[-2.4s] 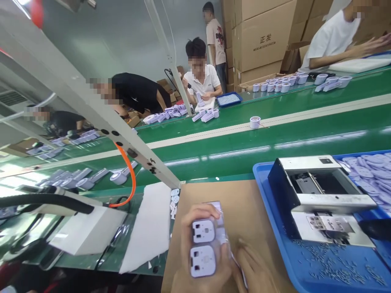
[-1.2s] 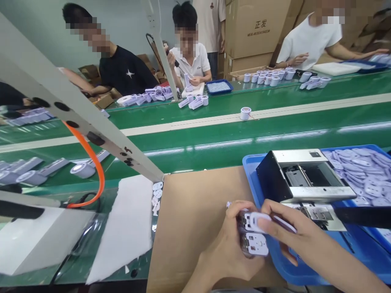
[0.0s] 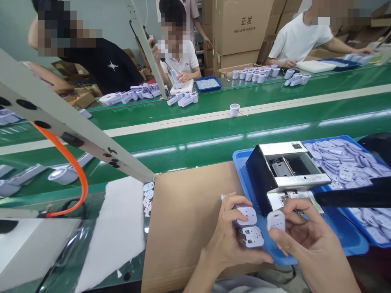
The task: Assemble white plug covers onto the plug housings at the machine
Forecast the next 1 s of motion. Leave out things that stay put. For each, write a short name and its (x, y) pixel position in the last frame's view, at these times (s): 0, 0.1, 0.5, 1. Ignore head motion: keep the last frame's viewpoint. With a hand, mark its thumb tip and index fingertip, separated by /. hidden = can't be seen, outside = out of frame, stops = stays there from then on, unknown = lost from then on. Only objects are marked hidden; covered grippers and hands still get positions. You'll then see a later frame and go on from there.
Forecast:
white plug cover: (246, 216) (246, 216) (248, 217) (254, 218)
white plug cover: (276, 221) (268, 223) (254, 242) (260, 239)
black electric screwdriver: (359, 197) (359, 197) (359, 197) outside
left hand: (273, 276)/(246, 218) (270, 285)/(245, 218) (265, 284)/(247, 220) (271, 267)/(253, 219)
right hand: (258, 219)/(258, 204) (263, 219)/(262, 206) (303, 210)/(295, 187) outside

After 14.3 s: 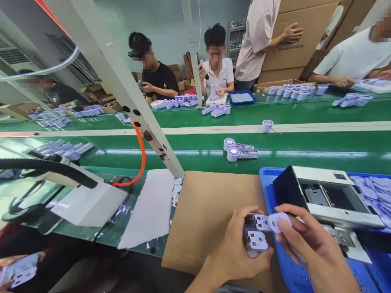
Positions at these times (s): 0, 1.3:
pair of white plug housings: (257, 232) (276, 238)
left hand: (265, 256)/(256, 212) outside/(278, 228)
right hand: (339, 231)/(363, 180) (359, 258)/(388, 216)

